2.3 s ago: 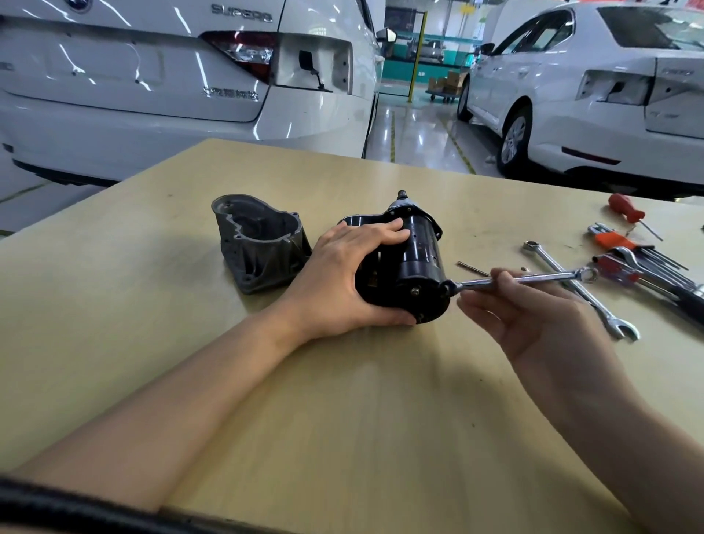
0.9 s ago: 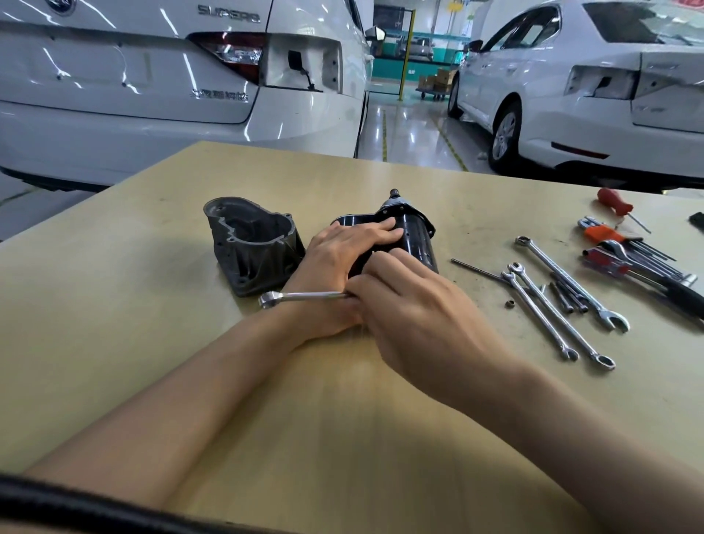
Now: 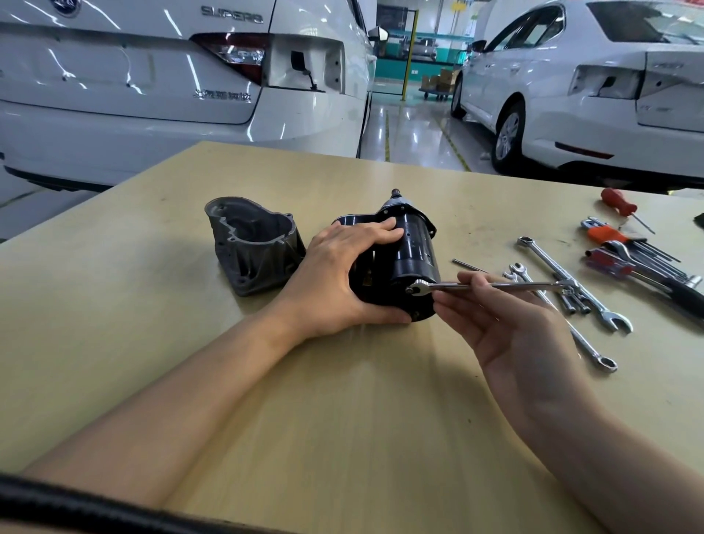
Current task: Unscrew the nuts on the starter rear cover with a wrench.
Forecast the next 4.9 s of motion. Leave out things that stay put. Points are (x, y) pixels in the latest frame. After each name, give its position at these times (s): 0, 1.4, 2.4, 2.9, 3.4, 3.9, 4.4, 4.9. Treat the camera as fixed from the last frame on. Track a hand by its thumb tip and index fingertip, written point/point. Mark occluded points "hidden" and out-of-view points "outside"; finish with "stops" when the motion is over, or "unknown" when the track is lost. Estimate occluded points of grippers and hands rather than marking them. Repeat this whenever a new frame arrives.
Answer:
silver combination wrench: (491, 286) (490, 283) (477, 244) (340, 299) (502, 266) (495, 289) (412, 245) (469, 242)
left hand: (410, 319)/(402, 231) (408, 320)/(401, 232) (411, 317)/(401, 231) (391, 271)/(409, 230) (407, 318)/(400, 231) (408, 318)/(399, 230) (411, 310)/(402, 233) (409, 318)/(401, 236)
right hand: (470, 281)/(462, 281) (467, 277)/(455, 277) (440, 259)/(433, 268) (385, 309)/(365, 307) (471, 261)/(455, 275) (465, 280)/(453, 282) (404, 260)/(409, 275) (423, 262)/(420, 282)

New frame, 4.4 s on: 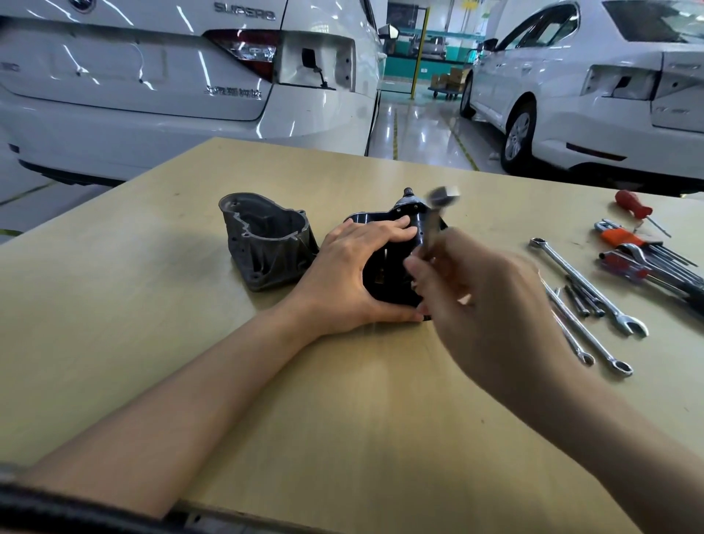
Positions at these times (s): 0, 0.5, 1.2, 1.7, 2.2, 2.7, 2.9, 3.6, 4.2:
silver combination wrench: (429, 244) (489, 243) (500, 298) (360, 269) (520, 264) (500, 299) (504, 291) (348, 293) (504, 292)
left hand: (425, 311)/(416, 232) (422, 318)/(415, 235) (422, 319)/(414, 231) (412, 281)/(419, 229) (422, 318)/(415, 231) (421, 317)/(414, 230) (421, 316)/(413, 230) (402, 261)/(421, 228) (421, 318)/(414, 230)
right hand: (421, 260)/(425, 275) (442, 262)/(437, 282) (476, 281)/(463, 286) (386, 294)/(389, 290) (476, 257)/(466, 271) (471, 285)/(466, 287) (474, 275)/(464, 283) (394, 322)/(381, 315) (476, 279)/(472, 291)

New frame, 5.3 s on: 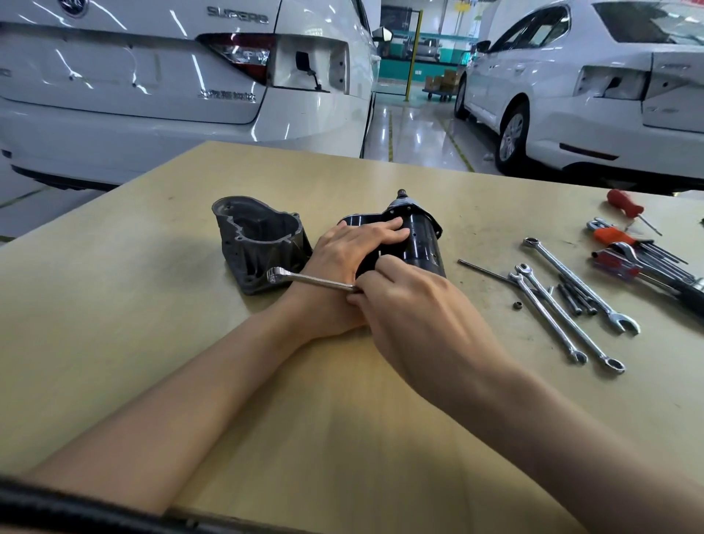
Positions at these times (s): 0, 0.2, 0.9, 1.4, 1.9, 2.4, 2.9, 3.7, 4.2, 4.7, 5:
silver combination wrench: (341, 286) (434, 237) (494, 295) (438, 244) (400, 248) (493, 292) (498, 279) (436, 246) (505, 287) (502, 278) (423, 240)
left hand: (394, 266)/(409, 233) (417, 316)/(408, 238) (415, 321)/(407, 233) (419, 317)/(410, 235) (414, 305)/(408, 233) (416, 320)/(409, 232) (416, 319)/(409, 233) (415, 311)/(409, 231) (415, 319)/(408, 232) (414, 319)/(407, 231) (418, 314)/(408, 235)
right hand: (358, 293)/(351, 292) (404, 268)/(403, 280) (464, 284)/(456, 286) (410, 265)/(411, 276) (387, 274)/(388, 278) (466, 282)/(456, 285) (458, 275)/(446, 281) (402, 268)/(401, 277) (475, 274)/(455, 279) (466, 272)/(448, 279) (405, 260)/(414, 278)

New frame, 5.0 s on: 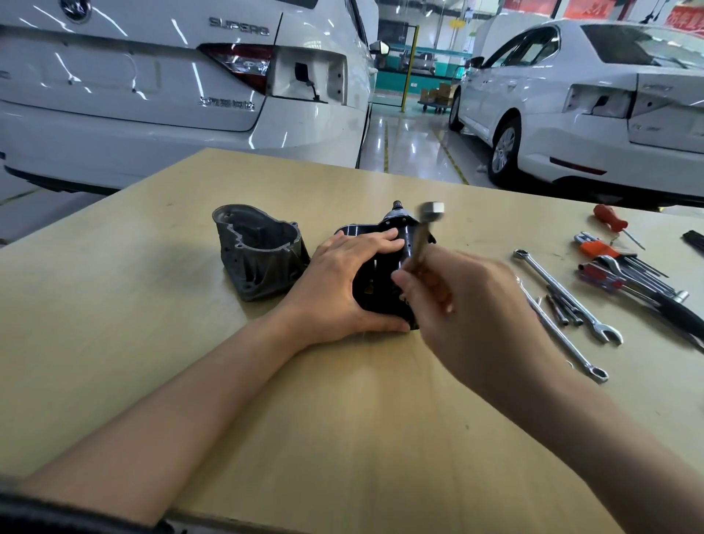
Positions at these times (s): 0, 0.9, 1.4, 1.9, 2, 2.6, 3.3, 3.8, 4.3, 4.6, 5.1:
silver combination wrench: (419, 251) (499, 294) (490, 287) (341, 308) (337, 305) (492, 296) (486, 264) (338, 285) (491, 302) (486, 303) (462, 247)
left hand: (412, 322)/(404, 245) (411, 328)/(405, 242) (409, 326)/(403, 242) (397, 289)/(406, 243) (396, 290)/(404, 242) (410, 327)/(405, 243) (410, 326)/(404, 243) (400, 295)/(407, 244) (410, 327)/(404, 243) stops
right hand: (401, 270)/(410, 287) (470, 282)/(452, 289) (448, 282)/(437, 293) (360, 303)/(359, 305) (354, 301)/(349, 301) (462, 284)/(446, 291) (435, 275)/(431, 284) (364, 289)/(358, 291) (455, 286)/(448, 296) (449, 287)/(440, 297) (418, 267)/(423, 285)

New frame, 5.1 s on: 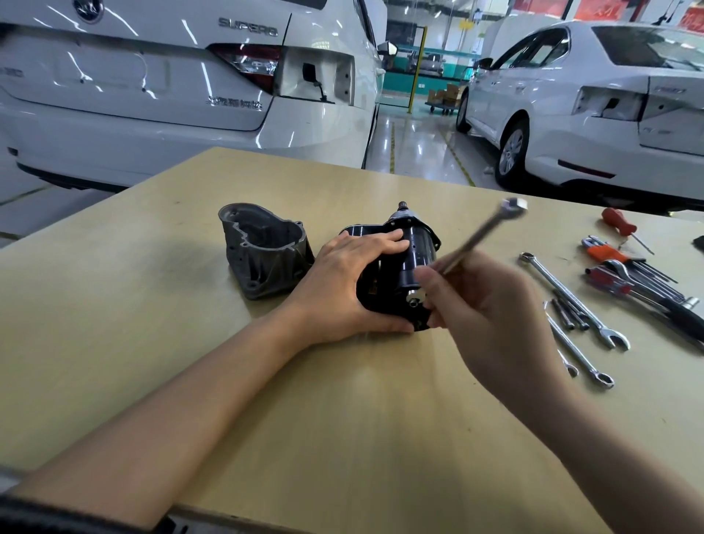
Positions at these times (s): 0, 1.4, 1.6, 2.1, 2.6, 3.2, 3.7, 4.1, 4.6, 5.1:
silver combination wrench: (466, 249) (494, 305) (498, 281) (349, 296) (510, 297) (490, 302) (376, 270) (422, 242) (501, 258) (477, 314)
left hand: (415, 328)/(410, 244) (413, 328)/(409, 245) (413, 327)/(408, 244) (404, 305)/(408, 243) (414, 328)/(409, 242) (412, 326)/(408, 241) (416, 314)/(409, 245) (415, 325)/(409, 241) (405, 295)/(391, 313) (404, 284)/(419, 327)
right hand: (422, 268)/(426, 287) (463, 293)/(442, 295) (445, 281)/(438, 288) (373, 296)/(374, 302) (470, 279)/(451, 290) (451, 287)/(436, 295) (378, 288)/(382, 295) (406, 264)/(403, 273) (483, 272)/(458, 285) (493, 334)/(492, 345)

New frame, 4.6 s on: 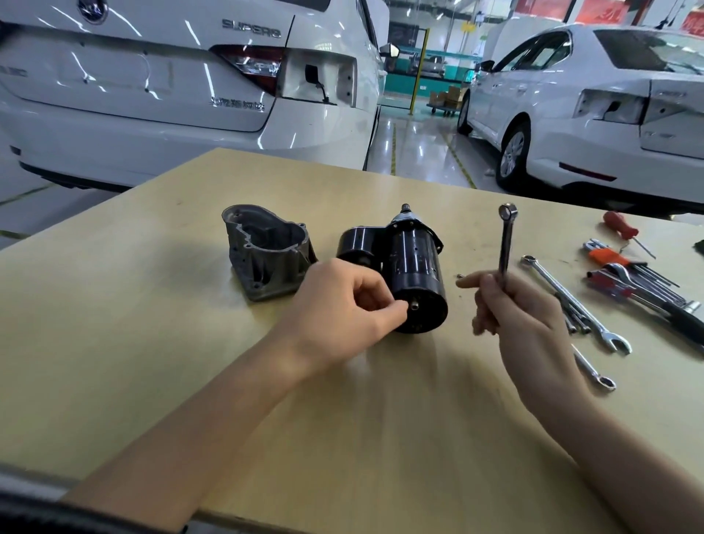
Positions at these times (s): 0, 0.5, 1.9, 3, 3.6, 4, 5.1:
silver combination wrench: (504, 262) (479, 317) hidden (476, 326) hidden hidden hidden
left hand: (408, 298)/(394, 316) (406, 287)/(421, 329) (382, 272)/(411, 319) (384, 255)/(413, 316) (353, 239)/(378, 305) (289, 220)/(329, 271) (361, 304)/(414, 266)
right hand: (486, 275)/(460, 288) (495, 337)/(494, 348) (414, 313)/(413, 299) (416, 307)/(415, 305) (416, 300)/(428, 309) (415, 300)/(439, 323) (417, 299)/(426, 306)

